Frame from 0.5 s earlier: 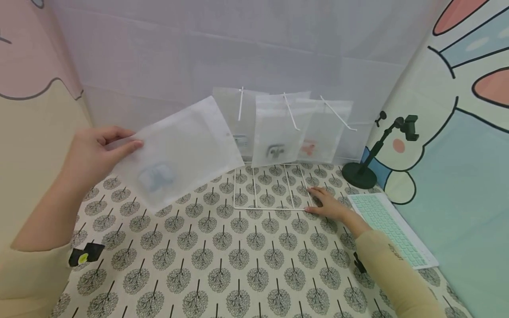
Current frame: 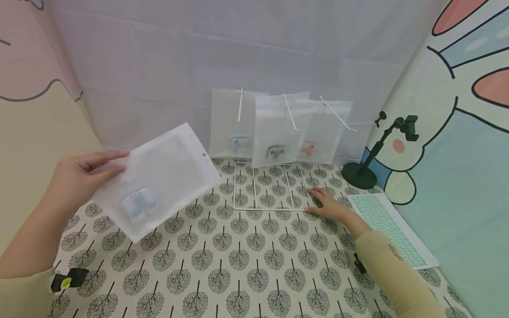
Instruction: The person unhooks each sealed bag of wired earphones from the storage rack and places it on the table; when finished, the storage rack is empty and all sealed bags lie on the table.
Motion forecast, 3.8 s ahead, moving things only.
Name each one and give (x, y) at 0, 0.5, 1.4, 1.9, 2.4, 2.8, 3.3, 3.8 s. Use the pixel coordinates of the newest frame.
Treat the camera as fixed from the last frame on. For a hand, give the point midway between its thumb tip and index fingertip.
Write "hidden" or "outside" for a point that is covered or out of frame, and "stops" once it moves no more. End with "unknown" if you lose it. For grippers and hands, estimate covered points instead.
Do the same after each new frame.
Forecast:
sealed bag of light blue earphones: (157, 181) (138, 187) (113, 196) (114, 194) (113, 196) (115, 196) (110, 199) (110, 199)
left hand: (125, 163) (103, 182) (84, 197) (85, 204) (84, 209) (93, 200) (128, 167) (176, 141)

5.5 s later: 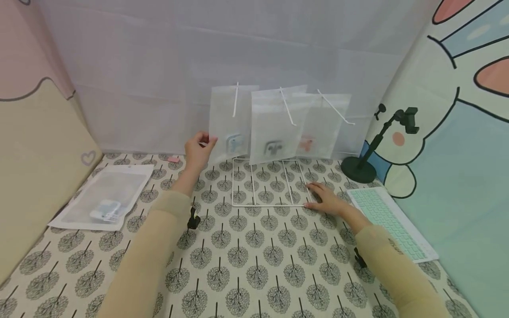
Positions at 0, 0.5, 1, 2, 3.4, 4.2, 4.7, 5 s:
sealed bag of light blue earphones: (231, 123) (228, 124) (222, 126) (213, 130) (207, 143) (205, 148) (203, 153) (200, 153)
left hand: (213, 138) (208, 138) (198, 136) (191, 135) (184, 145) (180, 161) (173, 166) (169, 167)

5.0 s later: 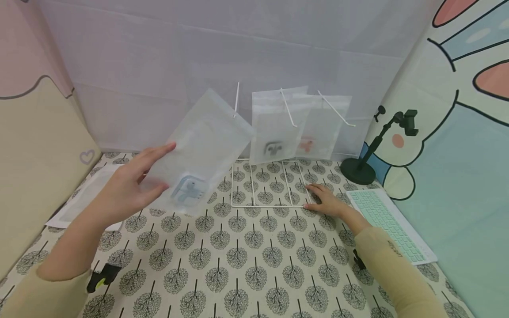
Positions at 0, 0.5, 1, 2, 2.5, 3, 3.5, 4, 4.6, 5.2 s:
sealed bag of light blue earphones: (200, 154) (190, 164) (174, 180) (168, 191) stops
left hand: (169, 167) (158, 176) (146, 188) (144, 193) (148, 201) (151, 203) (152, 199) (166, 173) (216, 154) (244, 148)

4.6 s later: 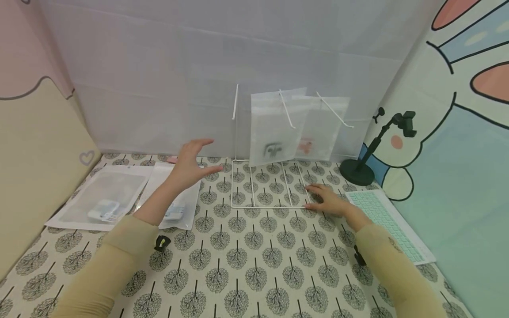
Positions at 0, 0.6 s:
left hand: (217, 154) (244, 149)

